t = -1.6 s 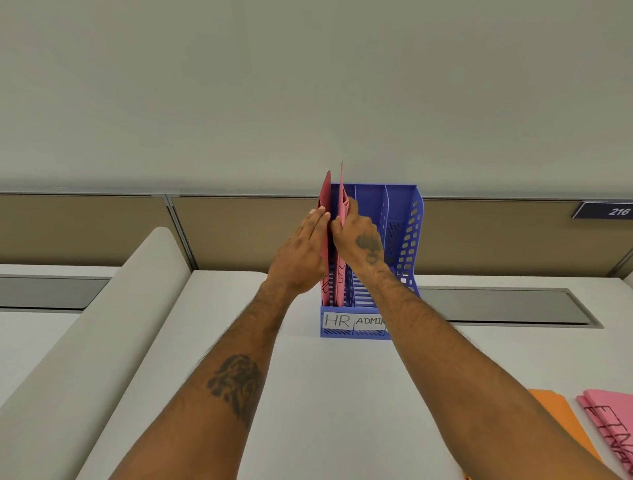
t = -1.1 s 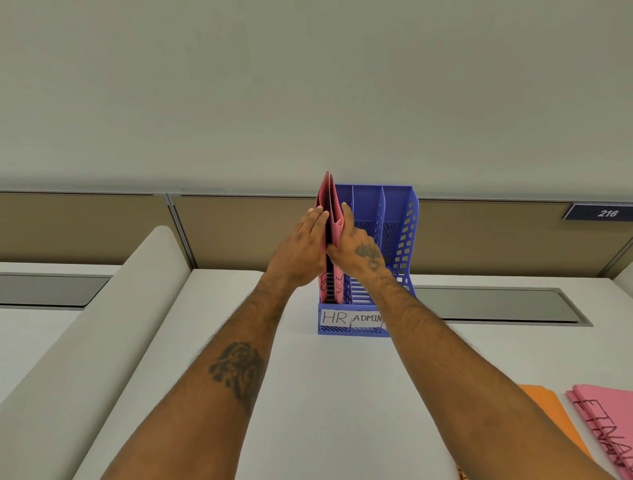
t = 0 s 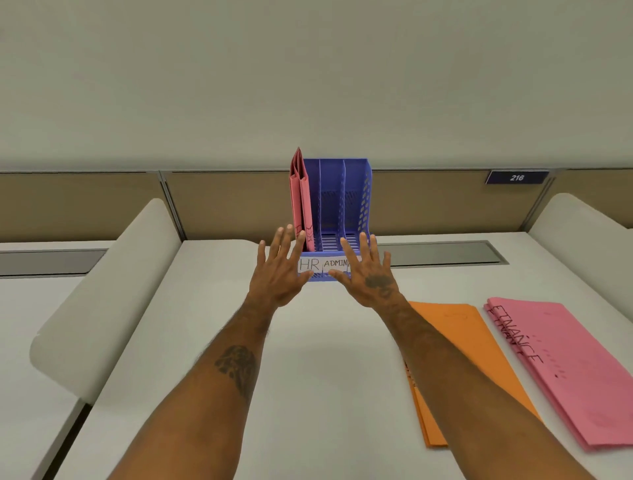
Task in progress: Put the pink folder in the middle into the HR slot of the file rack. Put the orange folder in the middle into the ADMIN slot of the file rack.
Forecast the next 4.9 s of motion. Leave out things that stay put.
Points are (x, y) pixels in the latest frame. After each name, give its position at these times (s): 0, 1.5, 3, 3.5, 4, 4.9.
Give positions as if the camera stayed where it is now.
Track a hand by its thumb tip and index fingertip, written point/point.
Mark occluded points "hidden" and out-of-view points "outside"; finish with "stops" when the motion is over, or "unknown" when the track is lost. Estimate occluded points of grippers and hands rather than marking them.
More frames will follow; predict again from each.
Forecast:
orange ADMIN folder: (473, 356) (473, 356) (439, 354) (444, 288) (413, 268) (351, 202)
left hand: (312, 270)/(300, 231) (438, 372)/(405, 339) (463, 350)/(433, 325) (479, 309)/(461, 296) (449, 300)/(436, 287) (326, 206)/(310, 175)
right hand: (332, 269)/(346, 239) (479, 373)/(484, 347) (470, 336)/(479, 335) (471, 210)/(485, 195) (452, 188)/(461, 169) (372, 123)/(377, 105)

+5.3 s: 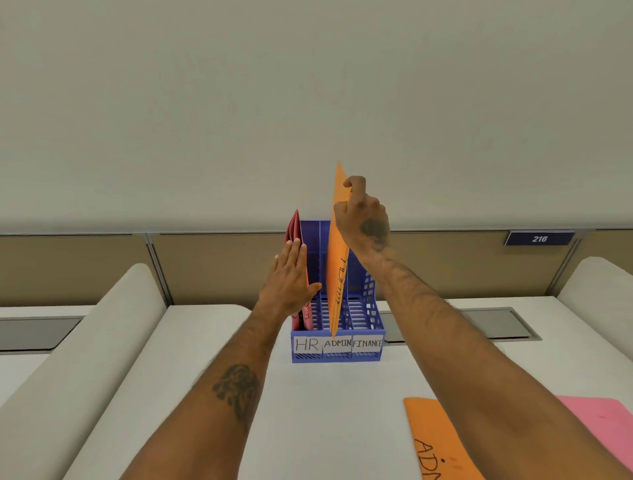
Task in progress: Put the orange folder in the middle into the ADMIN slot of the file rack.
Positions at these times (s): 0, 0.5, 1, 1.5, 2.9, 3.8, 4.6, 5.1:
orange ADMIN folder: (337, 252) (327, 257) (325, 281) (324, 281) (325, 273) stops
orange ADMIN folder: (437, 443) (437, 443) (437, 443) (437, 443) (437, 443) (437, 443) outside (437, 415)
left hand: (320, 282)/(301, 242) (304, 283)/(303, 246) (306, 282)/(302, 247) (305, 286)/(300, 246) (401, 428)/(379, 375) outside/(425, 471) outside/(438, 474) (481, 436)/(445, 413)
right hand: (350, 201)/(352, 186) (335, 210)/(337, 201) (322, 238)/(324, 235) (314, 252)/(322, 240) (469, 425)/(474, 388) outside (528, 477)/(541, 468) (484, 364)/(488, 345)

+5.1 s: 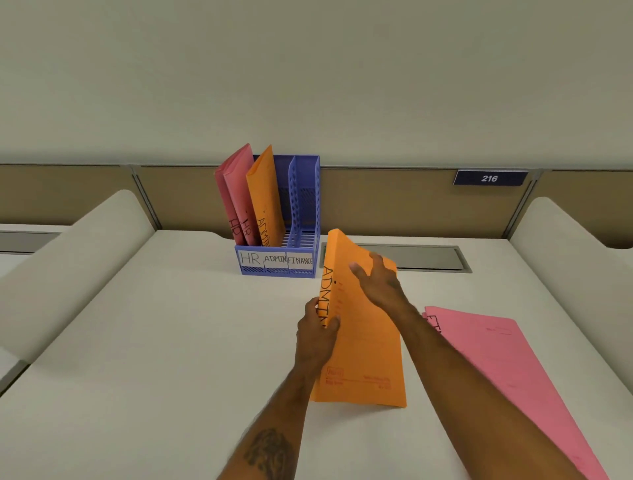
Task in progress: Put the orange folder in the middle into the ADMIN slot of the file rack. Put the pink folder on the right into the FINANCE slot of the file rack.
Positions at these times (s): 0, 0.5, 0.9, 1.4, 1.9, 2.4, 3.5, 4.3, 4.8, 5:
orange ADMIN folder: (360, 325) (308, 248) (285, 233) (271, 188) (274, 177) (278, 199) (276, 197) stops
left hand: (337, 311)/(320, 298) (293, 278)/(278, 257) (260, 267)/(230, 227) (231, 198)/(218, 171) (246, 209)/(249, 165) (238, 213)/(243, 168) (224, 211)/(228, 168) (227, 264)/(220, 226) (270, 321)/(260, 281) (303, 355)/(289, 312)
right hand: (352, 261)/(372, 252) (273, 188)/(304, 166) (240, 153)/(257, 137) (229, 104)/(240, 88) (240, 112)/(250, 103) (246, 152)/(255, 147) (251, 178)/(262, 163) (238, 261)/(267, 237) (291, 331)/(315, 298) (328, 367)/(347, 328)

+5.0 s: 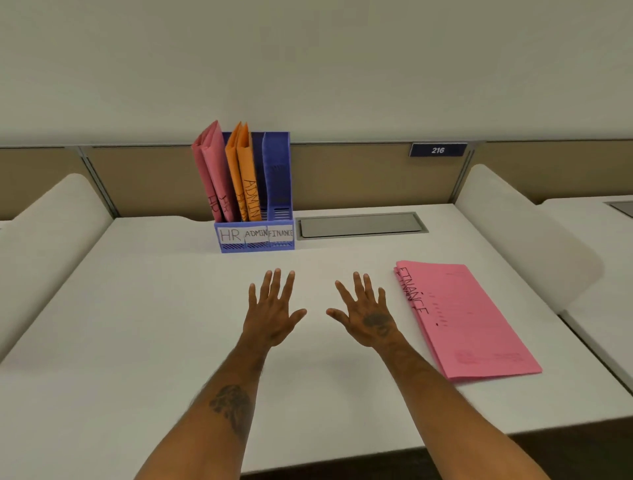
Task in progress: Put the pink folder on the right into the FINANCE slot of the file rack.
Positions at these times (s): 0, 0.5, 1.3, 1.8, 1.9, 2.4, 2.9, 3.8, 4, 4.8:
pink FINANCE folder: (463, 318) (463, 318) (463, 318) (457, 321) (459, 321) (458, 307) (386, 267) (274, 203) (276, 193) (265, 139)
left hand: (305, 306)/(287, 271) (357, 312)/(342, 279) (429, 306)/(402, 292) (435, 314)/(411, 306) (436, 314)/(414, 307) (448, 298)/(427, 292) (377, 266)/(361, 255) (276, 240)/(261, 224) (286, 215)/(268, 203) (244, 165)/(230, 130)
right hand: (333, 308)/(340, 280) (388, 313)/(396, 288) (460, 311)/(472, 298) (480, 305)/(495, 305) (484, 303)/(500, 308) (492, 290)/(501, 301) (416, 250)/(429, 248) (258, 148)/(274, 133) (265, 128)/(279, 112) (258, 81)/(266, 62)

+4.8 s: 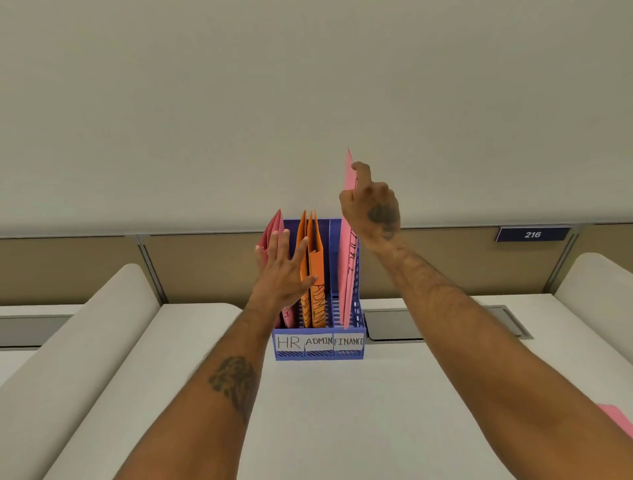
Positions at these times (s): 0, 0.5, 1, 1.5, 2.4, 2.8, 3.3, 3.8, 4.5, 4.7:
pink FINANCE folder: (347, 247) (334, 258) (335, 274) stops
pink FINANCE folder: (618, 419) (618, 419) (618, 419) (618, 419) (618, 419) (618, 419) (618, 419) (618, 419) (618, 419) outside
left hand: (318, 275)/(304, 234) (309, 285)/(302, 242) (305, 288)/(301, 243) (304, 290)/(297, 243) (352, 372)/(332, 327) (385, 444)/(353, 383) outside/(395, 433) outside/(482, 426) outside outside
right hand: (348, 188)/(358, 167) (329, 216)/(336, 199) (328, 248)/(336, 232) (327, 253)/(342, 238) (378, 368)/(387, 325) (423, 439)/(419, 375) outside/(480, 434) outside/(585, 446) outside outside

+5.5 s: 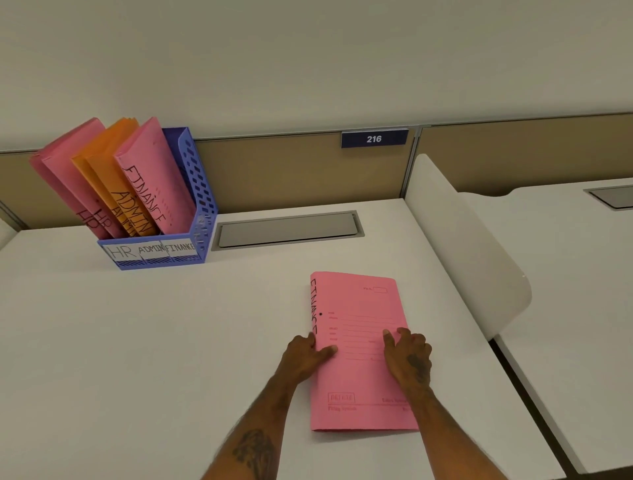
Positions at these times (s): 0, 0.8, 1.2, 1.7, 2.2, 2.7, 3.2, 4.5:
pink FINANCE folder: (360, 350) (260, 274) (181, 252) (151, 235) (135, 183) (138, 152) (152, 170) (118, 168)
left hand: (339, 347)/(326, 337) (214, 298)/(206, 285) (110, 311)/(95, 302) (109, 294)/(75, 266) (77, 239)/(46, 199) (100, 185)/(74, 131) (107, 184)/(94, 145) (82, 211)/(56, 164)
right hand: (387, 333)/(401, 333) (212, 229)/(240, 214) (46, 186)/(86, 170) (18, 148)/(53, 132) (31, 82)/(48, 66) (65, 75)/(79, 64) (107, 118)/(119, 114) (100, 174)/(133, 162)

